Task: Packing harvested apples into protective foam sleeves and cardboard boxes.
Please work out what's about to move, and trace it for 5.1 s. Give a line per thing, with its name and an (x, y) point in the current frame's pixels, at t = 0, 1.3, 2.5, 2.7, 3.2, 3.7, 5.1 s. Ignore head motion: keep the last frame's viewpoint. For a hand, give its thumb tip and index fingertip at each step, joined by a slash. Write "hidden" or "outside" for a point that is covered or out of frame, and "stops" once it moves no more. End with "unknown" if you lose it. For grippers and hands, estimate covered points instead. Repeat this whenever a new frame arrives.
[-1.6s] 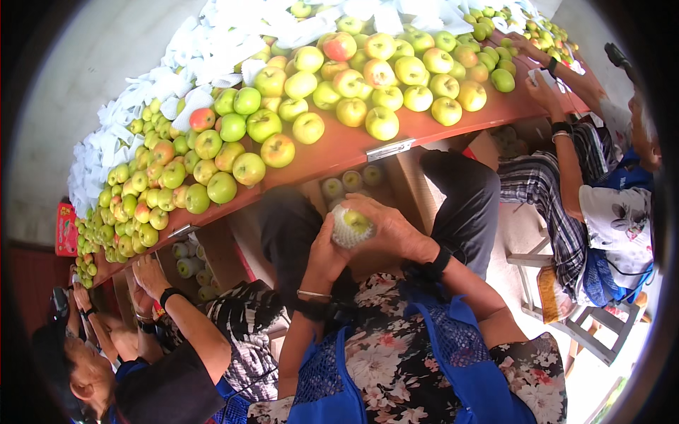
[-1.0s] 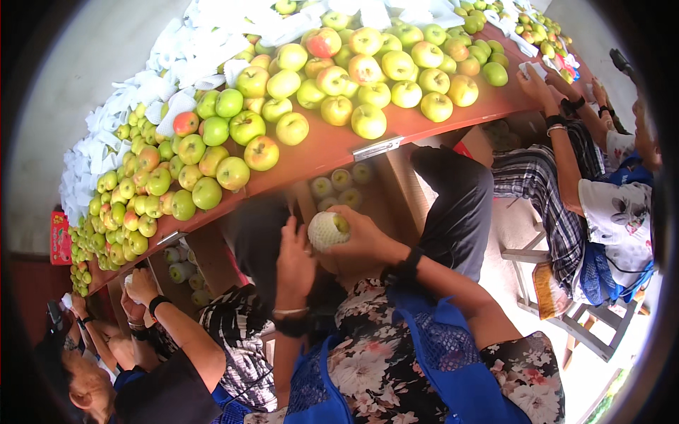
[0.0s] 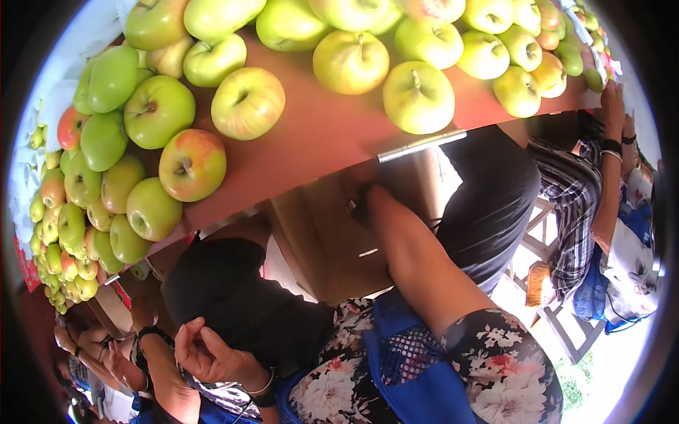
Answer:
white foam net sleeve: hidden hidden outside outside hidden (240, 302) (358, 265)
left hand: (197, 332)/(179, 328) (212, 319)/(200, 313) (243, 283)/(238, 282) (242, 282)/(237, 282) (252, 285)/(244, 282) (267, 338)/(170, 305) (371, 294)/(378, 268)
right hand: (352, 156)/(360, 142) (353, 161)/(364, 149) outside outside unknown

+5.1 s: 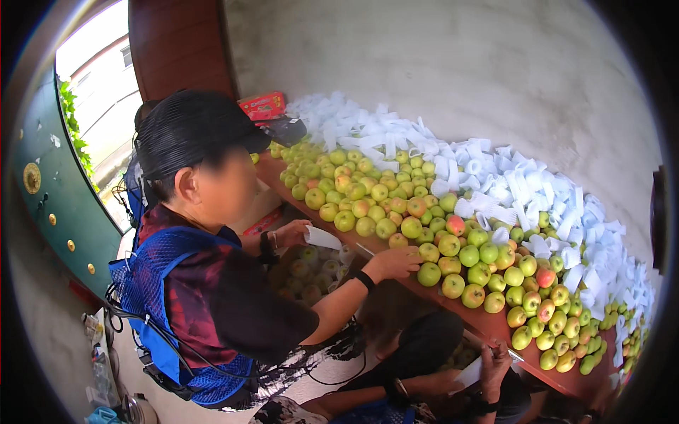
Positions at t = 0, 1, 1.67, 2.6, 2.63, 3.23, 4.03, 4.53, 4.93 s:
white foam net sleeve: (470, 374) (452, 348) (466, 344) (470, 354) (471, 356) (468, 357) (444, 330) (444, 329) (428, 327)
left hand: (465, 387)/(468, 386) (463, 365)/(463, 370) (462, 379)/(465, 339) (462, 386)/(464, 378) (462, 385)/(463, 377) (451, 381)/(457, 364) (437, 350)/(444, 332) (437, 349)/(441, 324) (423, 355)/(432, 329)
right hand: (484, 349)/(491, 342) (460, 371)/(464, 357) (461, 366)/(471, 355) (462, 368)/(470, 370) stops

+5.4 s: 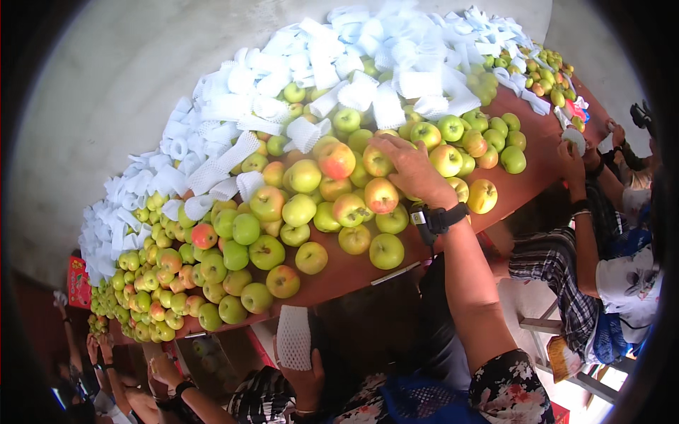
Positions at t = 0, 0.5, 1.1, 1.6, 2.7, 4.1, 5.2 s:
white foam net sleeve: (294, 337) (291, 336) (307, 358) (322, 354) (313, 358) (316, 365) (331, 363)
yellow-green apple with faint blush: (380, 159) (401, 141) (367, 332) (357, 324) (332, 330) (335, 346) (341, 342)
left hand: (316, 355)/(288, 339) (306, 356)/(280, 341) (296, 385)/(298, 355) (311, 379)/(311, 353) (306, 365)/(311, 339) (338, 378)/(325, 359) (359, 372)/(342, 347)
right hand: (397, 169)/(375, 141) (396, 156)/(406, 121) (384, 342)/(345, 303) (373, 319)/(339, 305) (344, 331)/(317, 312) (341, 352)/(318, 332) (351, 353)/(324, 326)

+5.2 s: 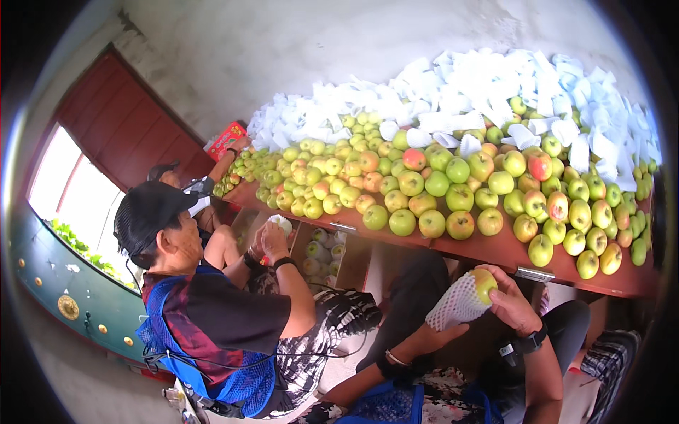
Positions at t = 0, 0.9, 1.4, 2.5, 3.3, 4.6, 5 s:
white foam net sleeve: (457, 302) (466, 273) (451, 270) (446, 250) (459, 257) (456, 264) (452, 267)
yellow-green apple with faint blush: (481, 287) (472, 286) (455, 290) (449, 275) (456, 278) (452, 282) (451, 284)
left hand: (464, 328)/(467, 301) (459, 307)/(450, 280) (450, 302)/(445, 274) (440, 290)/(430, 268) (451, 296)/(432, 268) (449, 296)/(434, 279) (445, 294)/(435, 267)
right hand: (491, 292)/(479, 266) (469, 305)/(475, 277) (466, 308)/(469, 277) (456, 291)/(468, 272) (458, 296)/(468, 265) (455, 298)/(473, 279) (456, 296)/(470, 274)

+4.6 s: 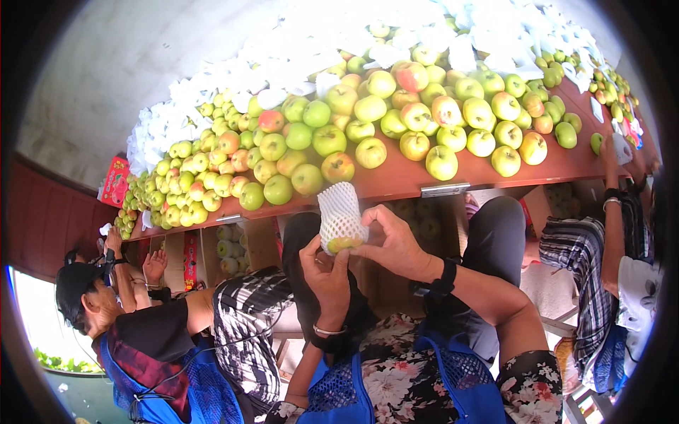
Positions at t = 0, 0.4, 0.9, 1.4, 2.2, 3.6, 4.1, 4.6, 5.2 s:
white foam net sleeve: (341, 214) (338, 218) (340, 220) (346, 229) (358, 274) (353, 265) (335, 254) (358, 244) (356, 254)
yellow-green apple with faint blush: (344, 235) (344, 237) (344, 236) (358, 224) (353, 260) (351, 258) (325, 245) (341, 244) (343, 254)
left hand: (347, 251)/(324, 238) (344, 249)/(319, 226) (334, 246)/(321, 227) (344, 263)/(309, 226) (336, 255)/(341, 239) (376, 280)/(333, 226) (300, 252)/(322, 226) (323, 250)/(337, 229) (315, 244)/(337, 233)
right hand: (355, 250)/(366, 223) (356, 247)/(361, 219) (355, 248)/(355, 217) (367, 218)/(358, 207) (357, 278)/(345, 247) (370, 275)/(343, 233) (380, 269)/(349, 226) (377, 231)/(357, 222) (369, 238)/(361, 233)

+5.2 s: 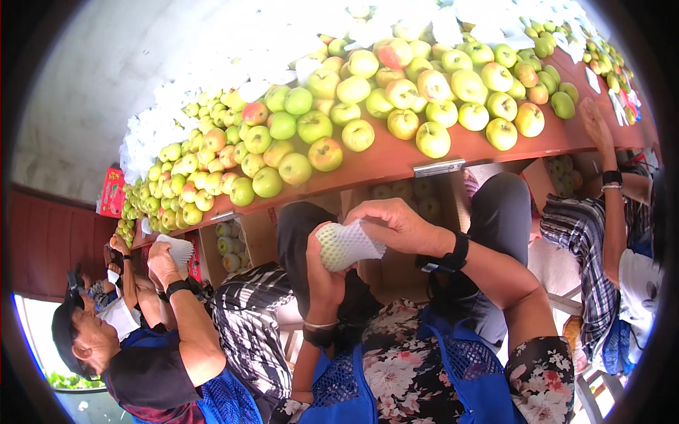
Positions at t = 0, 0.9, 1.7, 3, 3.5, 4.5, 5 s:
white foam net sleeve: (349, 245) (357, 269) (321, 258) (329, 244) (324, 242) (316, 251) (322, 247)
yellow-green apple with faint blush: (336, 246) (360, 267) (320, 255) (327, 247) (326, 241) (317, 248) (323, 244)
left hand: (307, 238)/(330, 224) (310, 260)/(349, 236) (286, 253)/(318, 230) (328, 252)/(304, 233) (305, 253)/(310, 231) (274, 265)/(301, 219) (287, 256)/(307, 217)
right hand: (361, 229)/(352, 224) (348, 233)/(337, 220) (351, 239)/(336, 226) (349, 244)/(352, 233) (348, 263)/(351, 256) (351, 247)/(346, 241) (351, 243)/(343, 227)

